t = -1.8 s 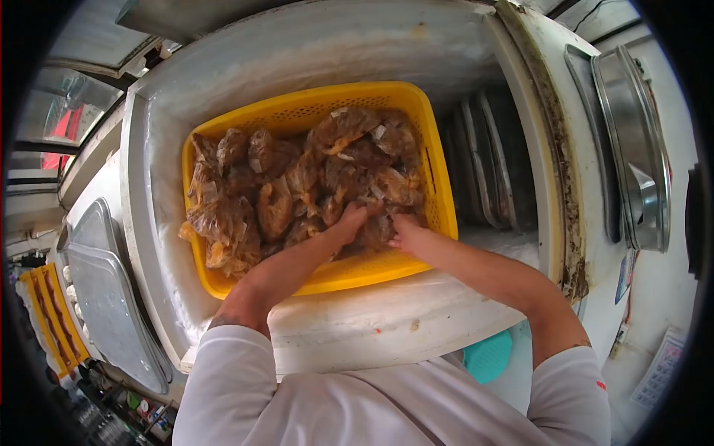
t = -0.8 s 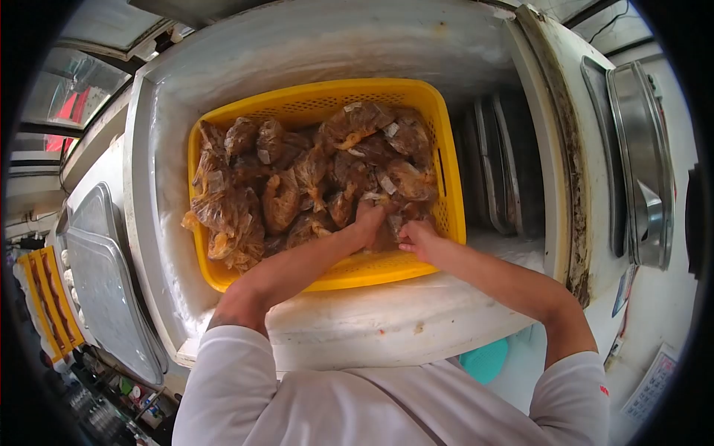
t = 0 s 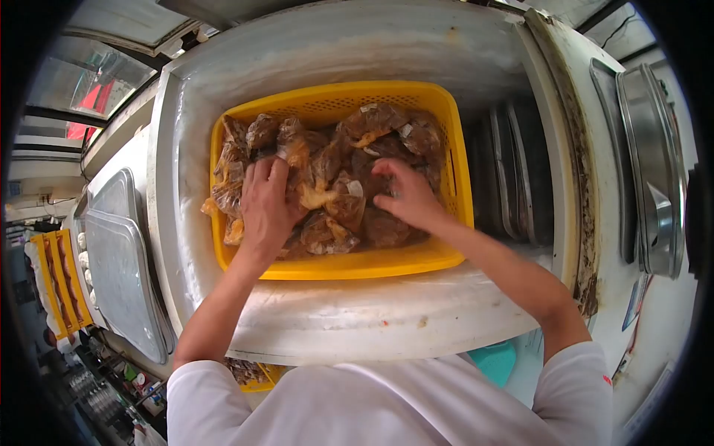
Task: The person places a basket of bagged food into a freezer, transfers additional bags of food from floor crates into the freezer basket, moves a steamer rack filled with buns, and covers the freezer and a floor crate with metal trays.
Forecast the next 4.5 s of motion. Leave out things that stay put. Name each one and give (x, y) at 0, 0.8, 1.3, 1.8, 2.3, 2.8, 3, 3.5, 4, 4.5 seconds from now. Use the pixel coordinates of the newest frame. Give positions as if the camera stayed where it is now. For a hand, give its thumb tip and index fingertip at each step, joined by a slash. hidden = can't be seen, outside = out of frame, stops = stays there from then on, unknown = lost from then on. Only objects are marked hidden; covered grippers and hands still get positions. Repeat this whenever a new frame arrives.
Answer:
knotted clear bag of brown meat: (387, 226) (387, 226) (387, 226) (378, 224) (297, 126) (289, 138) stops
small clear bag of brown meat: hidden hidden hidden hidden hidden hidden (364, 224) (288, 200) (226, 157) (222, 146)
left hand: (293, 194)/(289, 172) (348, 212)/(346, 183) (298, 151)/(297, 123) (357, 223)/(368, 207) (264, 139)/(257, 105) (355, 203)/(356, 194) (365, 225)/(367, 217) (281, 218)/(286, 193) (231, 179)/(219, 145) (361, 224)/(363, 220)
right hand: (378, 199)/(377, 173) (376, 215)/(377, 160) (338, 169)/(340, 156) (376, 238)/(381, 224) (313, 114)/(320, 115) (397, 225)/(400, 217) (388, 245)/(389, 239) (379, 247)/(374, 226) (376, 235)/(381, 225) (365, 229)/(366, 227)

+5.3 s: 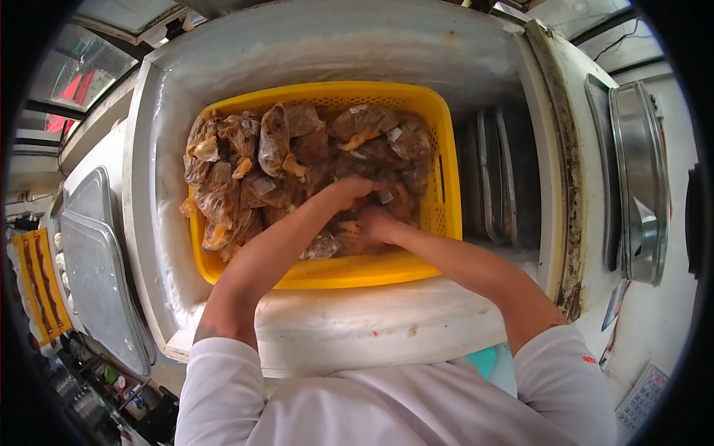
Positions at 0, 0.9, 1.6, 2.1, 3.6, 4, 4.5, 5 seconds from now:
wide knotted bag of brown meat: (357, 234) (483, 183) (508, 206) (334, 116) (243, 101) stops
clear bag of marinated meat: hidden (400, 194) (398, 209) (226, 229) (190, 195) stops
left hand: (386, 183)/(375, 188) (387, 169)/(381, 184) (376, 187)/(384, 189) (238, 245)/(225, 226) (376, 203)/(369, 210) (372, 218)/(357, 215) (375, 220)/(362, 212) (365, 200)/(358, 201)
right hand: (358, 247)/(359, 222) (509, 201)/(497, 173) (532, 228)/(521, 181) (361, 140)/(368, 99) (381, 219)/(389, 211) (382, 206)/(384, 209) (373, 218)/(384, 203) (368, 226)/(373, 221)

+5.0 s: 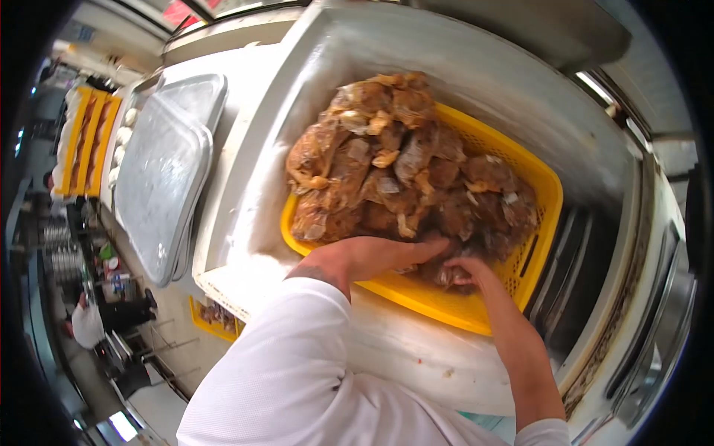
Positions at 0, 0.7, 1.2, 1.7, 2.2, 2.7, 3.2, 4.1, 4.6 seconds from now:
bunch of labelled meat bags: (450, 271) (454, 272) (469, 252) (125, 241) (145, 210) (142, 201) stops
left hand: (452, 239)/(443, 235) (463, 261)/(463, 258) (480, 255)/(455, 209) (98, 201)/(107, 190) (126, 201)/(119, 198) (362, 267)/(371, 250) (453, 237)/(475, 234) (454, 239)/(471, 240) (456, 236)/(475, 237)
right hand: (445, 262)/(449, 260) (444, 280)/(444, 271) (458, 289)/(496, 241) (110, 239)/(114, 204) (129, 205)/(127, 180) (482, 249)/(495, 255) (453, 246)/(467, 238) (460, 238)/(475, 234) (456, 246)/(476, 227)

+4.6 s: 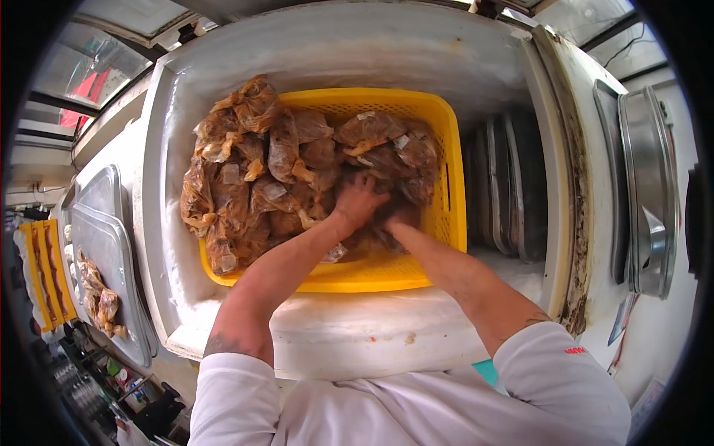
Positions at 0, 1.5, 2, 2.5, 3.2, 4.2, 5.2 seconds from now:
pointed orange meat bag with label: (396, 217) (281, 204) (128, 332) (207, 301) (220, 300) (68, 312) (97, 284)
left hand: (368, 204)/(388, 196) (86, 283)/(79, 275) (117, 303)/(93, 283) (183, 315)/(158, 268) (197, 332)/(172, 273) (63, 293)/(53, 286) (182, 399)/(182, 392)
right hand: (379, 213)/(390, 186) (283, 260)/(282, 225) (182, 347)/(138, 320) (214, 323)/(204, 299) (224, 294)/(228, 297) (341, 190)/(334, 185) (357, 211)/(364, 213)

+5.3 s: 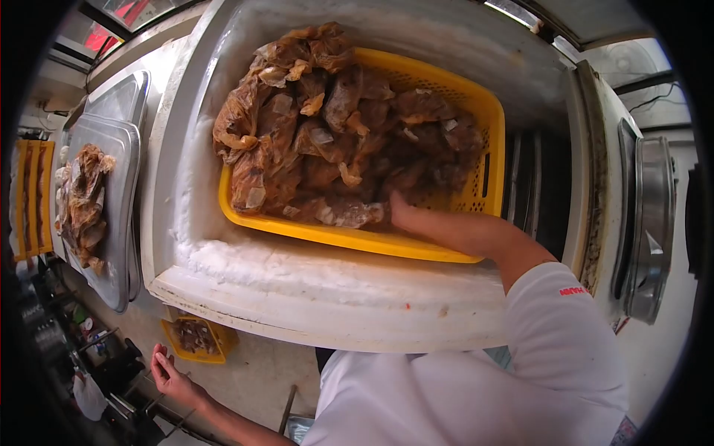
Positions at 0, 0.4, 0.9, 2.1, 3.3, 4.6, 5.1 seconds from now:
orange-brown bag of meat: hidden (406, 177) (392, 150) (55, 281) (70, 235) hidden hidden
frosty clear bag of meat: (361, 213) (368, 208) (416, 220) (320, 219) (40, 177) hidden hidden
left hand: (158, 355)/(159, 346) (165, 342)/(166, 334) (156, 354)/(155, 345) (59, 287)/(40, 300) (41, 191)/(26, 185) (198, 369)/(199, 368) (228, 343)/(226, 342)
right hand: (383, 179)/(380, 188) (397, 179)/(396, 184) (403, 181)/(392, 179) (286, 174)/(277, 153) (230, 207)/(206, 129) (194, 323)/(175, 306) (222, 268)/(233, 232)

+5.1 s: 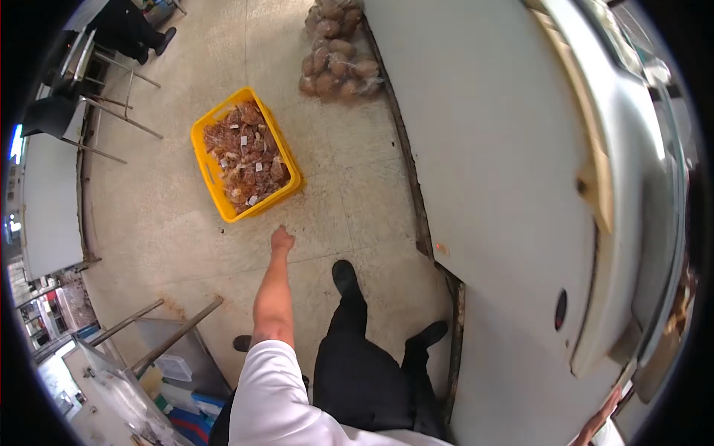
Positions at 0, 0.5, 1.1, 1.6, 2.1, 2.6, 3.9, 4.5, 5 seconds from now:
yellow plastic crate of bagged meat: (245, 154) (249, 156) (276, 189) (342, 248) (357, 263) stops
bundle of clear bags of meat: hidden hidden hidden hidden (365, 307) (367, 303) (374, 307) (391, 363) outside
left hand: (289, 236)/(284, 227) (282, 198)/(277, 194) (329, 240)/(322, 237) (390, 298)/(387, 292) (365, 295)/(343, 280) (370, 297)/(350, 283) (369, 302)/(367, 293) (386, 355)/(386, 349) outside
right hand: (615, 395)/(620, 388) (613, 391)/(616, 388) (584, 407)/(590, 401) (427, 327)/(425, 322) (366, 318)/(384, 291) (366, 308)/(385, 286) (377, 314)/(380, 291) (393, 371)/(390, 352) outside

